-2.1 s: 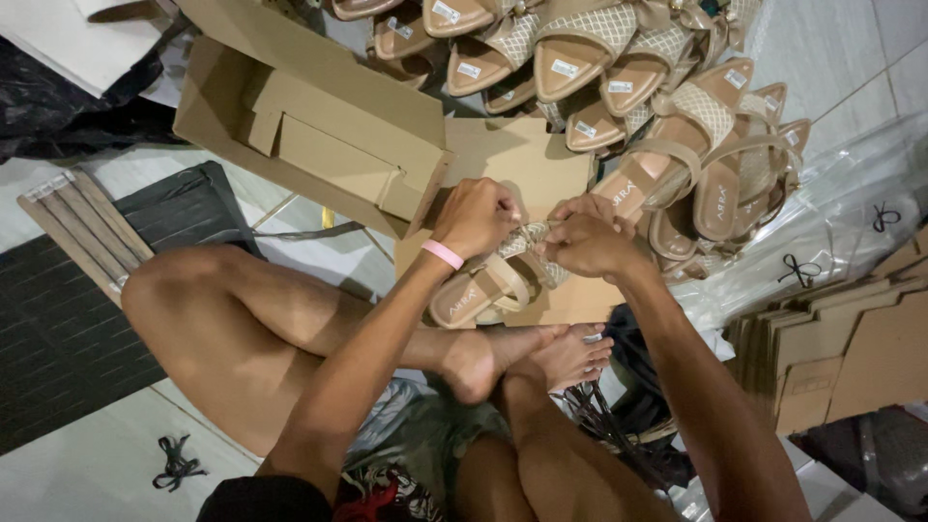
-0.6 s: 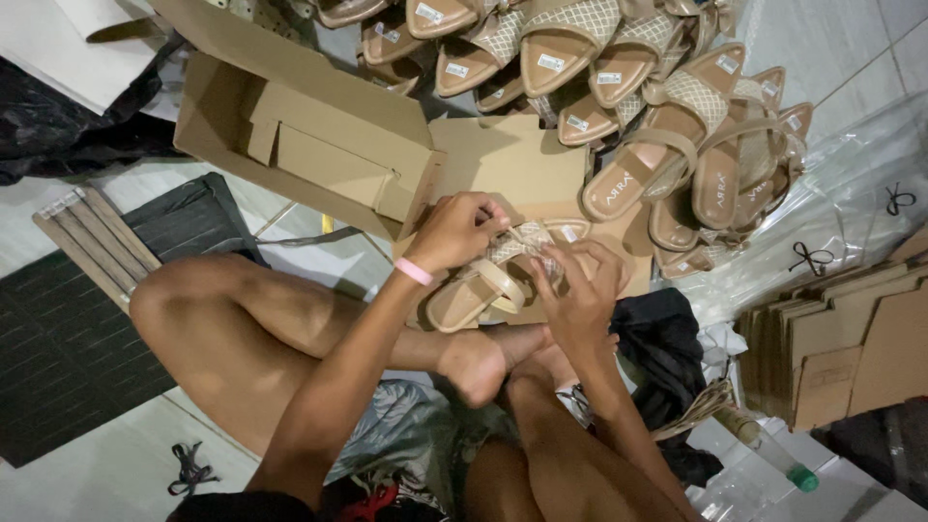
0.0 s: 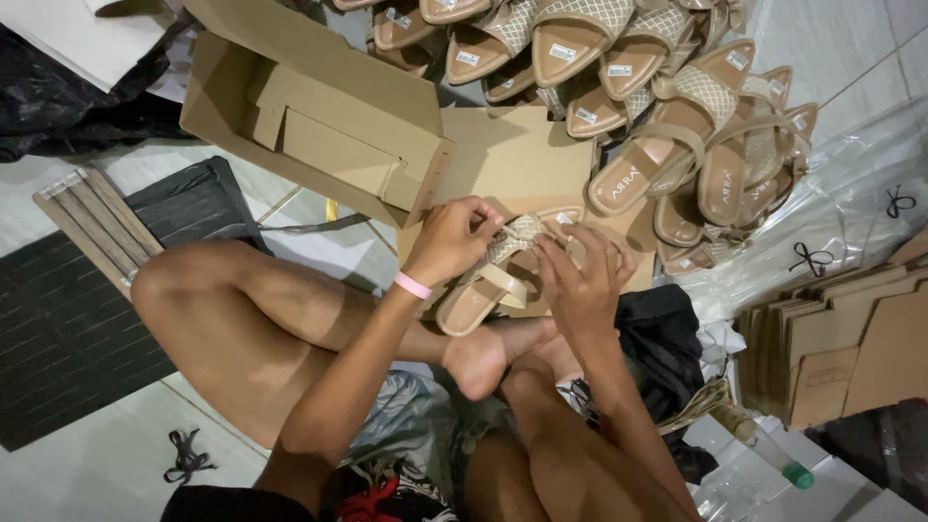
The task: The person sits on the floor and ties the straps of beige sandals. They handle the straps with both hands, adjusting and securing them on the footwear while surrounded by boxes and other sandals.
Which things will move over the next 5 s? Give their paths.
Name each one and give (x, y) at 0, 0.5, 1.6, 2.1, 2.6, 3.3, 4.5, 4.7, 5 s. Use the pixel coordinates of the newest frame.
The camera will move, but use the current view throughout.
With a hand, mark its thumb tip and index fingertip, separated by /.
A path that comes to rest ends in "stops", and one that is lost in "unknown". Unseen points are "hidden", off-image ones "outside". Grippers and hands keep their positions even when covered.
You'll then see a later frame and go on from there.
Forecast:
beige sandal with woven strap and bow: (503, 267) (502, 268) (520, 270) (523, 249) (513, 256) (514, 261) (509, 269) (509, 266) (528, 260)
left hand: (500, 221)/(492, 220) (496, 233)/(494, 194) (482, 290)/(491, 242) (493, 263)/(492, 228) (492, 225)/(494, 211) (499, 217)/(506, 211) (518, 213)/(515, 204) (519, 211)/(512, 181) (517, 285)/(504, 233)
right hand: (542, 251)/(545, 237) (543, 240)/(540, 229) (557, 267)/(562, 242) (560, 252)/(561, 234) (557, 243)/(556, 227) (551, 250)/(553, 235) (547, 254)/(555, 245) (555, 260)/(561, 245) (578, 248)/(577, 235)

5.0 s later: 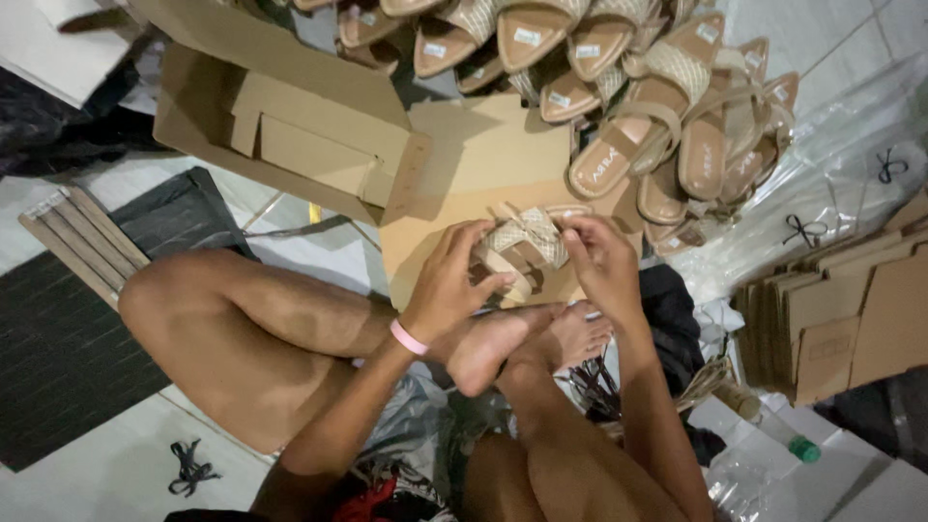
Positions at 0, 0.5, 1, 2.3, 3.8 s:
left hand: (506, 276)/(489, 224) (506, 283)/(523, 241) (507, 283)/(520, 245) (500, 222)/(497, 211) (515, 232)/(522, 219)
right hand: (566, 235)/(564, 222) (549, 225)/(552, 214) (552, 226)/(549, 221) (561, 238)/(562, 225) (544, 237)/(551, 229)

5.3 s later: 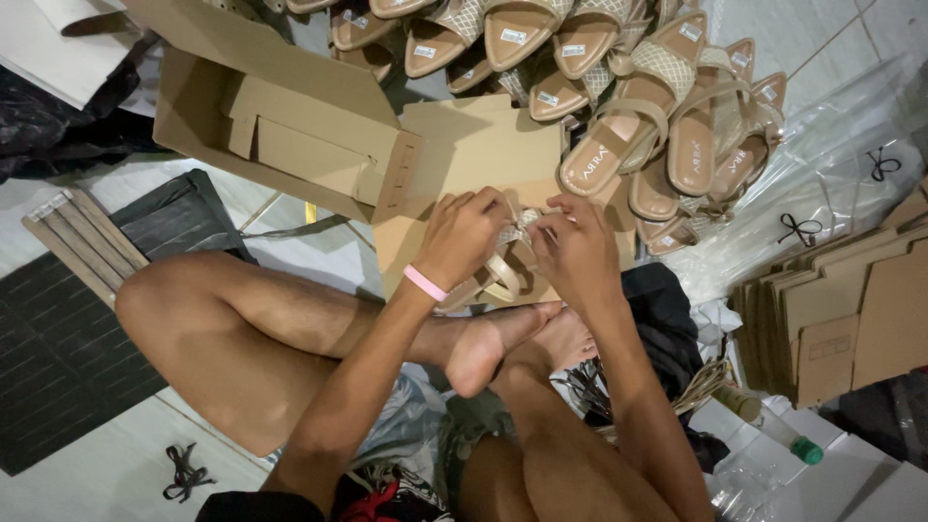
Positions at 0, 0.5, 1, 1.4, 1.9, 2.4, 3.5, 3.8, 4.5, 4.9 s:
beige sandal with woven strap and bow: (512, 254) (508, 255) (510, 251) (507, 251) (508, 236) (492, 243) (494, 242) stops
left hand: (499, 228)/(503, 220) (491, 224)/(498, 216) (489, 286)/(488, 221) (466, 273)/(475, 238) (467, 260)/(476, 223) (470, 203)/(476, 189) (480, 205)/(480, 192) (491, 234)/(488, 199) (493, 243)/(486, 208) (496, 268)/(477, 206)
right hand: (538, 234)/(542, 227) (553, 234)/(555, 226) (546, 243)/(549, 228) (546, 257)/(547, 246) (529, 245)/(537, 239) (529, 237)/(541, 208) (526, 237)/(535, 209) (537, 221)/(537, 206) (537, 227)/(542, 220) (546, 231)/(545, 217)

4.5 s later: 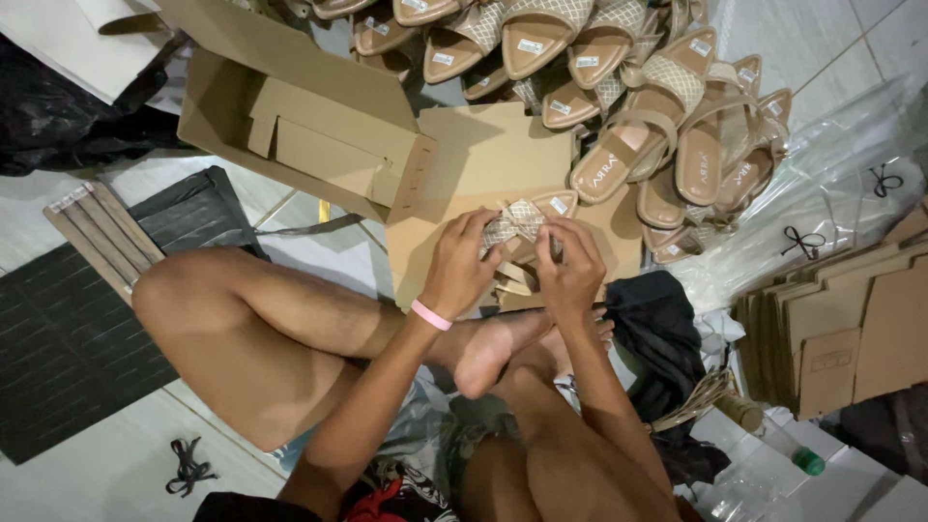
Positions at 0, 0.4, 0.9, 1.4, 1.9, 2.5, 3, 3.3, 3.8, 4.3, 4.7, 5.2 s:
left hand: (501, 247)/(496, 212) (504, 272)/(487, 210) (487, 261)/(485, 218) (482, 263)/(480, 226) (474, 233)/(482, 209) (496, 227)/(490, 213) (497, 219)/(492, 217) (493, 207)/(493, 204) (494, 221)/(489, 204) (488, 283)/(482, 248) (489, 281)/(486, 246) (474, 284)/(487, 251)
right hand: (545, 232)/(550, 226) (554, 237)/(553, 223) (559, 239)/(558, 232) (555, 241)/(559, 249) (542, 233)/(544, 216) (526, 224)/(531, 219) (533, 229)/(538, 224) (553, 227)/(552, 220) (553, 232)/(555, 219) (551, 252)/(565, 217) (548, 253)/(555, 238) (548, 257)/(561, 255)

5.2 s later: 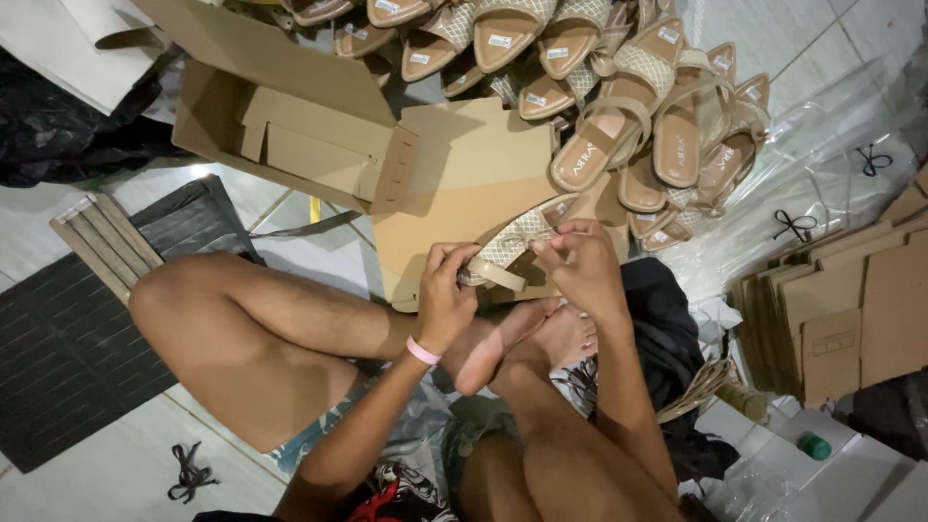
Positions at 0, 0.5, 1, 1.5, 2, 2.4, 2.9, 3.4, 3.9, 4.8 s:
beige sandal with woven strap and bow: (510, 246) (504, 241) (504, 237) (503, 235) (502, 232) (501, 231) (501, 231) (501, 229) (499, 228) (483, 239)
left hand: (466, 280)/(476, 246) (466, 268)/(470, 239) (466, 266)/(466, 237) (464, 273)/(464, 240) (463, 272)/(464, 241) (463, 265)/(461, 233) (463, 266)/(463, 235) (464, 266)/(462, 234) (471, 260)/(459, 219) (477, 199)/(473, 192)
right hand: (538, 251)/(552, 249) (527, 236)/(553, 240) (549, 237)/(546, 226) (537, 237)/(537, 237) (524, 242)/(532, 239) (523, 241)/(531, 235) (537, 220)/(542, 219) (534, 217)/(547, 216) (532, 229)/(532, 205) (527, 223)/(512, 202)

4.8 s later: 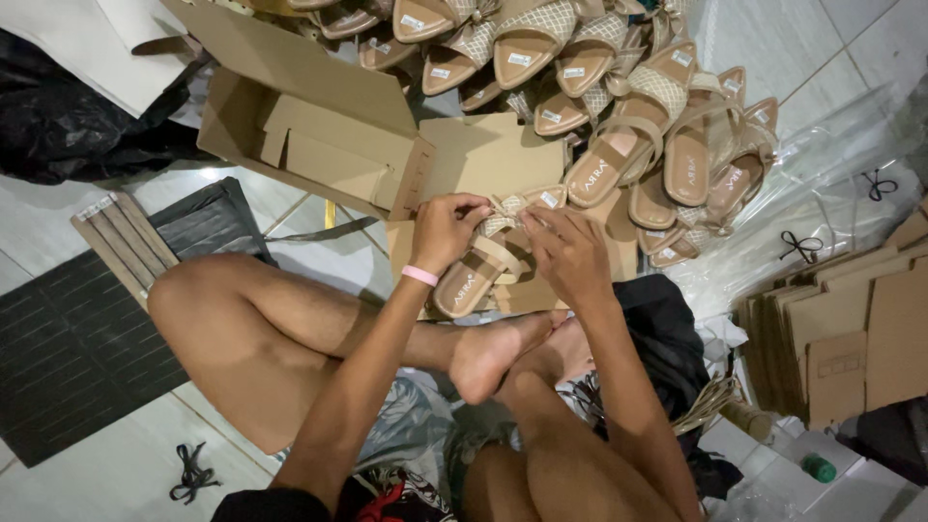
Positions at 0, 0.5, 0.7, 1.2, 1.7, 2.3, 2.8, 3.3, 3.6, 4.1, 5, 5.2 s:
beige sandal with woven strap and bow: (493, 249) (496, 249) (498, 250) (503, 249) (496, 250) (499, 246) (497, 245) (330, 316) (84, 365) (141, 358) hidden hidden
beige sandal with woven strap: (634, 123) (634, 123) (634, 123) (634, 123) (634, 123) (634, 123) (634, 123) (634, 123) (634, 123) (634, 123) (542, 189) (484, 231)
beige sandal with woven strap: (699, 136) (699, 136) (699, 136) (699, 136) (699, 136) (699, 136) (699, 136) (699, 136) (701, 143) (704, 165) stops
bundle of beige laces: (706, 405) (706, 405) (706, 405) (706, 405) (706, 405) (706, 405) (706, 405) (706, 405) (706, 405) (706, 405) (709, 410) (689, 418)
left hand: (487, 210)/(484, 204) (485, 208)/(484, 196) (508, 221)/(509, 210) (510, 232)/(508, 226) (508, 220)/(509, 193) (488, 264)/(471, 220) (480, 219)/(473, 193) (381, 338)/(382, 282) (533, 376)/(579, 360) (539, 399)/(581, 365) (526, 270)/(509, 209) (478, 309)/(452, 258)
right hand: (536, 236)/(523, 215) (537, 231)/(534, 209) (536, 232)/(532, 211) (537, 238)/(538, 218) (541, 233)/(545, 209) (532, 236)/(526, 212) (537, 235)/(537, 207) (664, 205)/(713, 192) (658, 178)/(701, 169) (674, 234)/(677, 226) (674, 391)/(706, 403) (672, 407)/(688, 415)

